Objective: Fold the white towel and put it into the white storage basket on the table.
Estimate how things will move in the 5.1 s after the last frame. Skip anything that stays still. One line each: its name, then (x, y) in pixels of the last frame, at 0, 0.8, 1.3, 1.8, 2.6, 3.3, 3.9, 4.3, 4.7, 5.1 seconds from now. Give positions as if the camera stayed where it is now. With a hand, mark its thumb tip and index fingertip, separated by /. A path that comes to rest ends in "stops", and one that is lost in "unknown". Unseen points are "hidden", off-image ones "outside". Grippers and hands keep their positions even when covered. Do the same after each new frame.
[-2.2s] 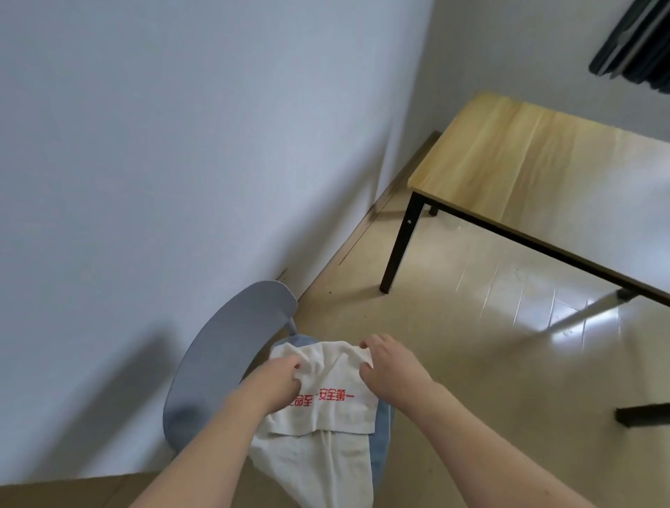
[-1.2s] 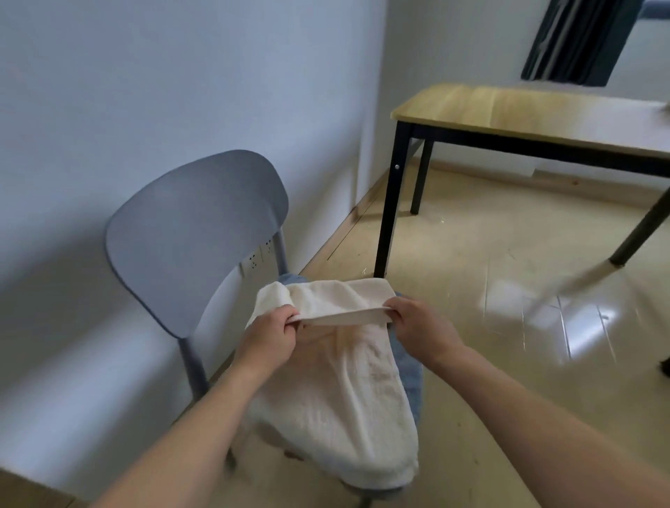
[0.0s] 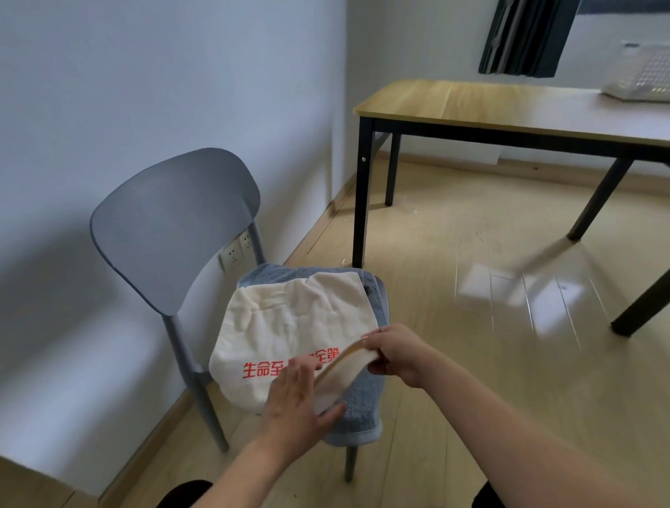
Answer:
white towel with red lettering: (298, 337) (304, 276) (292, 108) (318, 27) (544, 110) (467, 177) (609, 169) (519, 183) (473, 227) (339, 276)
left hand: (339, 408)/(322, 369) (273, 224)/(284, 240) outside outside (426, 95)/(407, 146) (322, 81)/(297, 112) (581, 144)/(512, 171) (482, 180)/(456, 200) (338, 210)/(323, 222) (262, 164)/(248, 195)
right hand: (364, 346)/(360, 347) (330, 188)/(325, 196) outside outside outside outside outside outside (552, 23)/(548, 34) (487, 147)/(500, 168)

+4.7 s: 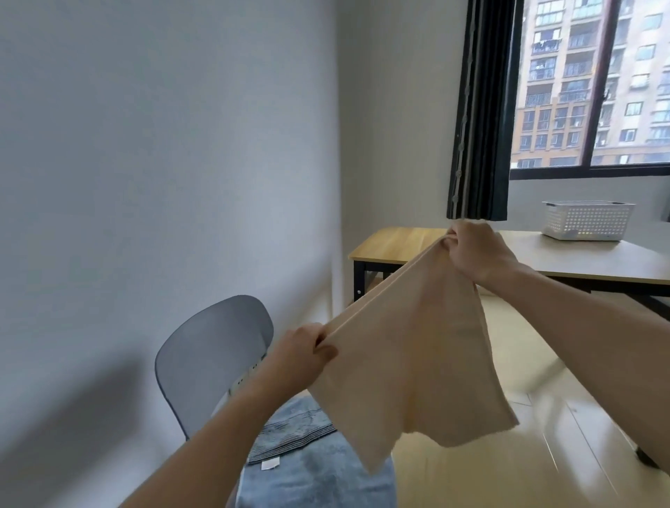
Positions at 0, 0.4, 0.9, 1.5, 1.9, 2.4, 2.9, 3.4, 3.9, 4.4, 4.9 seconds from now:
white towel with red lettering: (417, 356) (337, 392) (343, 386) (345, 454) (337, 469) (334, 464) (330, 465) (344, 431) (324, 467) (323, 460) (340, 451)
left hand: (334, 344)/(325, 354) (285, 316)/(274, 336) (258, 319)/(264, 325) (309, 498)/(285, 501) (282, 466)/(270, 488) (270, 442)/(266, 456) (263, 447)/(261, 446) (297, 411)/(291, 435) (275, 480)/(281, 483) (254, 488)/(268, 472) (281, 457)/(292, 452)
right hand: (447, 234)/(449, 237) (429, 297)/(439, 311) (416, 303)/(417, 307) (445, 409)/(437, 407) (419, 430)/(418, 431) (377, 400)/(378, 404) (375, 406)/(369, 405) (414, 376)/(409, 386) (353, 380)/(348, 365) (316, 496)/(320, 461) outside/(332, 488)

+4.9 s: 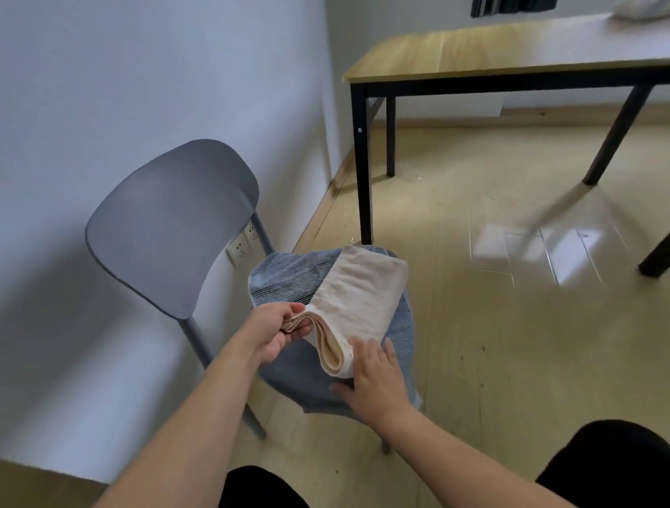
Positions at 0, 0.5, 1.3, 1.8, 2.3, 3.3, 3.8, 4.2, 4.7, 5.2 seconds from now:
white towel with red lettering: (354, 306) (352, 291) (366, 284) (366, 293) (367, 333) (369, 321) (365, 317) (366, 317) (365, 303) (393, 252)
left hand: (289, 319)/(301, 313) (319, 273)/(323, 274) (352, 239)/(344, 243) (333, 303)/(333, 287) (329, 365)/(342, 352) (344, 298)/(333, 300) (344, 289)/(333, 298) (341, 286)/(326, 300) (342, 269)/(334, 295) (376, 222)/(368, 234)
right hand: (331, 381)/(349, 339) (363, 285)/(355, 282) (398, 255)/(404, 256) (404, 296)/(402, 286) (404, 347)/(399, 337) (395, 300)/(402, 303) (396, 296)/(402, 309) (396, 294)/(402, 308) (396, 272)/(398, 290) (417, 245)/(420, 255)

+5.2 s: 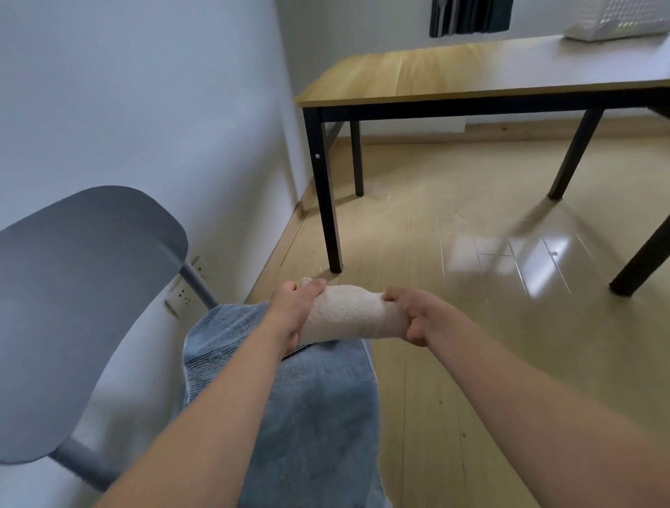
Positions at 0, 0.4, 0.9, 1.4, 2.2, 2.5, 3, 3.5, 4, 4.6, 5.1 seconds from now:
white towel with red lettering: (349, 313) (370, 156) outside outside outside outside outside outside outside outside outside
left hand: (325, 280)/(318, 292) (334, 122)/(333, 125) outside outside outside outside outside outside outside (656, 3)/(642, 20) (651, 4)/(651, 7)
right hand: (377, 304)/(382, 312) (424, 153)/(405, 157) outside outside outside outside outside outside outside outside/(629, 5) outside/(626, 7)

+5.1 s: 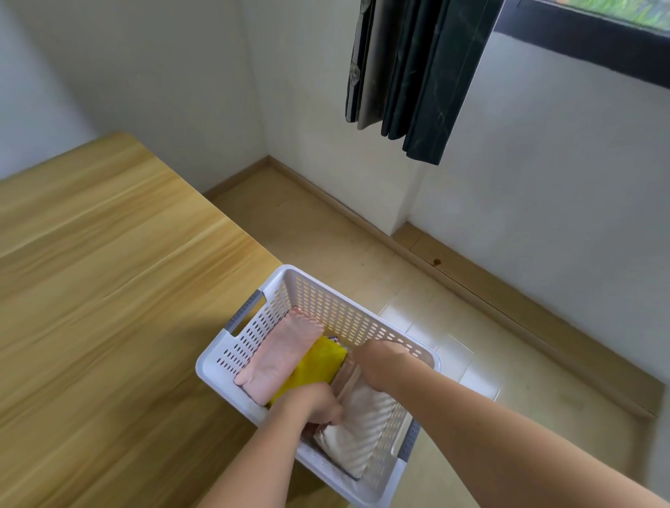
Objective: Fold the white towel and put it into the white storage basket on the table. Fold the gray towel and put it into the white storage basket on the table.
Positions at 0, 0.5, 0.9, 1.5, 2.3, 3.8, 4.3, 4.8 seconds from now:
left hand: (334, 420)/(329, 427) (310, 359)/(300, 370) (188, 462)/(188, 406) unknown
right hand: (372, 368)/(364, 361) (406, 364)/(390, 333) (374, 476)/(373, 433) unknown

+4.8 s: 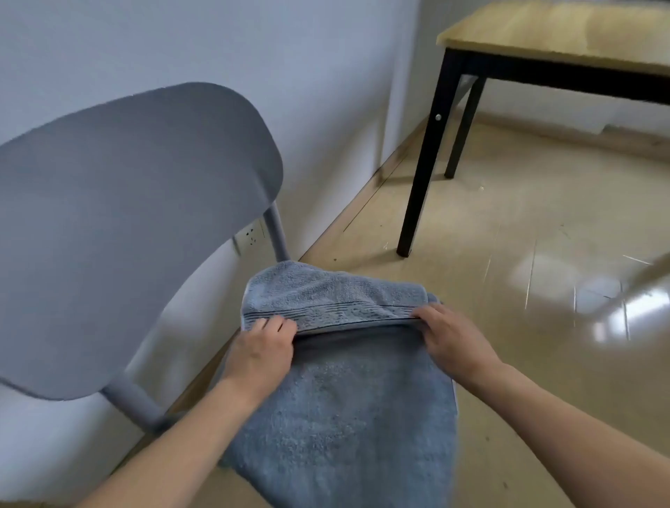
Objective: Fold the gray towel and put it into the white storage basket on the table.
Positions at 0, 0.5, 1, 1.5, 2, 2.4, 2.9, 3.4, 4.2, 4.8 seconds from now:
blue-gray towel with dark stripes: (345, 393) (347, 412) (388, 373) (372, 365) (391, 335) (430, 286) (423, 359) (441, 351) hidden hidden
left hand: (275, 356)/(284, 346) (251, 237)/(259, 253) (226, 23)/(278, 6) (194, 196)/(206, 189) (158, 89)/(230, 145) unknown
right hand: (421, 321)/(410, 317) (521, 247)/(494, 262) outside outside outside unknown

